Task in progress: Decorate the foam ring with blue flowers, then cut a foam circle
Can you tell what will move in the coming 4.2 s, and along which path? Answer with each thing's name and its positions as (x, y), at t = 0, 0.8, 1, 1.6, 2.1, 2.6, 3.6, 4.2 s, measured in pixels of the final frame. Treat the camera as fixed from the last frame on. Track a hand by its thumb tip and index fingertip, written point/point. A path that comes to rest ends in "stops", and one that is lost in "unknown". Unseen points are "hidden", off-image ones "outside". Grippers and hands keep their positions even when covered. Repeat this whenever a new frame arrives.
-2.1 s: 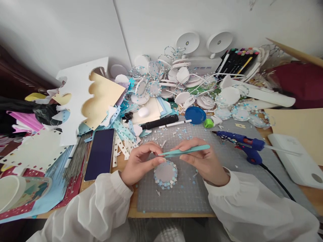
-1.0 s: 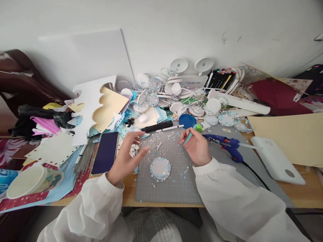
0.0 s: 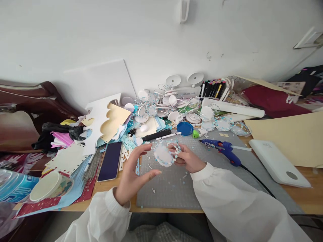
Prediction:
teal tweezers: hidden (181, 154) (181, 155) (178, 150) (178, 155) (177, 146) (176, 146) (178, 143)
white foam disc with blue flower rings: (166, 153) (162, 157) (164, 156) (163, 149) (161, 156) (159, 147) (160, 153) (160, 148)
left hand: (159, 172)/(151, 148) (151, 157)/(151, 163) (153, 156)/(153, 162) (153, 148)/(154, 149) (150, 150)/(151, 150) (150, 146)/(151, 147) (154, 149)/(154, 153) (156, 154)/(154, 141)
right hand: (169, 150)/(169, 152) (166, 157)/(170, 156) (166, 157)/(172, 158) (166, 152)/(170, 154) (166, 157)/(167, 155) (167, 147)/(168, 149) (166, 151)/(165, 153) (169, 143)/(169, 146)

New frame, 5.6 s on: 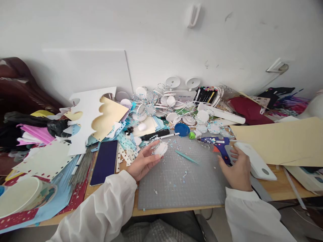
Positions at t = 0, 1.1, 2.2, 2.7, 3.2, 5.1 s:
white foam disc with blue flower rings: (160, 149) (159, 151) (150, 152) (152, 151) hidden (158, 162)
blue hot glue gun: (218, 144) (228, 144) stops
black utility knife: (155, 134) (155, 134) (153, 136) (153, 136) (177, 131) (171, 169)
left hand: (160, 156)/(159, 142) (160, 158)/(163, 146) (152, 151)/(157, 145) (156, 155)/(160, 148) unknown
right hand: (219, 156)/(232, 146) (229, 154)/(238, 152) (159, 135)/(158, 134) (162, 137)/(160, 134) (181, 142)/(177, 142) (168, 172)/(179, 166)

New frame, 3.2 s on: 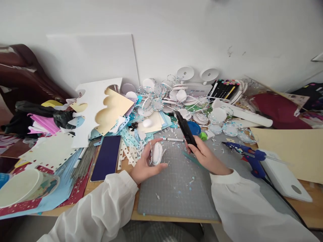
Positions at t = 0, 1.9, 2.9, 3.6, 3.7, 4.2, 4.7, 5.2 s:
white foam disc with blue flower rings: hidden (161, 164) (162, 165) (161, 161) (161, 161) (169, 158) (173, 158) (172, 159)
black utility knife: (186, 130) (176, 170) (177, 169) (191, 150) (197, 143) (189, 154) (194, 151) (194, 150)
right hand: (190, 143)/(185, 143) (173, 178)/(186, 172) (175, 178)/(185, 172) (185, 156)/(191, 157) (193, 148)/(197, 154) (177, 159)/(177, 158) (182, 160)/(184, 157) (182, 161)/(184, 161)

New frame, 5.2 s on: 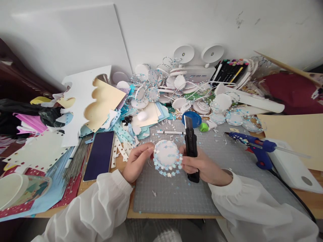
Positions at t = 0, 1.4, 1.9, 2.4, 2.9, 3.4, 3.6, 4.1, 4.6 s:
white foam disc with blue flower rings: (167, 156) (160, 159) (160, 168) (161, 169) (161, 170) (161, 170) (161, 169) (159, 171) (160, 172)
black utility knife: (191, 147) (188, 163) (182, 171) (179, 175) (179, 176) (181, 171) (181, 170) (180, 172) (195, 150)
left hand: (153, 148)/(155, 158) (161, 156)/(163, 148) (162, 160)/(165, 153) (161, 161)/(161, 157) (161, 164)/(162, 160) (162, 162)/(162, 156) (162, 161)/(161, 158) (161, 162)/(161, 158) (162, 163)/(161, 161)
right hand: (179, 158)/(181, 157) (183, 169)/(189, 164) (177, 177)/(185, 167) (176, 181)/(183, 170) (176, 183)/(183, 171) (178, 179)/(183, 168) (178, 180)/(184, 169) (178, 179)/(184, 170) (187, 153)/(193, 154)

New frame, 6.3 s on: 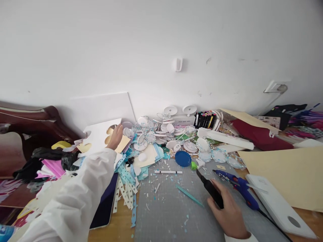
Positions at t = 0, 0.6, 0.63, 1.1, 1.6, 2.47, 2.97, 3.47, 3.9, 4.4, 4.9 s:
left hand: (124, 124)/(124, 123) (108, 195)/(99, 183) (109, 197)/(100, 185) (116, 189)/(103, 179) (79, 199)/(91, 193) (86, 206)/(96, 192) (88, 220)/(99, 205) (97, 207)/(106, 193) (97, 201)/(104, 190) (86, 204)/(92, 191) (84, 205)/(84, 214)
right hand: (212, 195)/(211, 181) (214, 194)/(216, 181) (213, 193)/(215, 180) (207, 194)/(205, 182) stops

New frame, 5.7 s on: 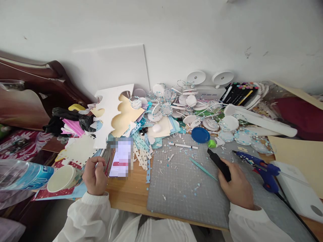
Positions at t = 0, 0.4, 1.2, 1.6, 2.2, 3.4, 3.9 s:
teal tweezers: (203, 169) (203, 169) (203, 169) (203, 169) (203, 169) (207, 168) (223, 167)
black utility knife: (219, 165) (219, 165) (219, 165) (219, 164) (221, 164) (229, 169) (229, 169)
left hand: (100, 163)/(104, 162) (99, 163)/(103, 165) (131, 152)/(117, 147) (131, 151)/(118, 142) (131, 150)/(117, 142) (186, 192)/(189, 187) (208, 188)/(205, 179)
right hand: (221, 170)/(220, 159) (221, 170)/(220, 159) (220, 170)/(220, 159) (221, 170)/(220, 159) (221, 168)/(222, 158) (222, 179)/(217, 174) (236, 180)/(232, 176)

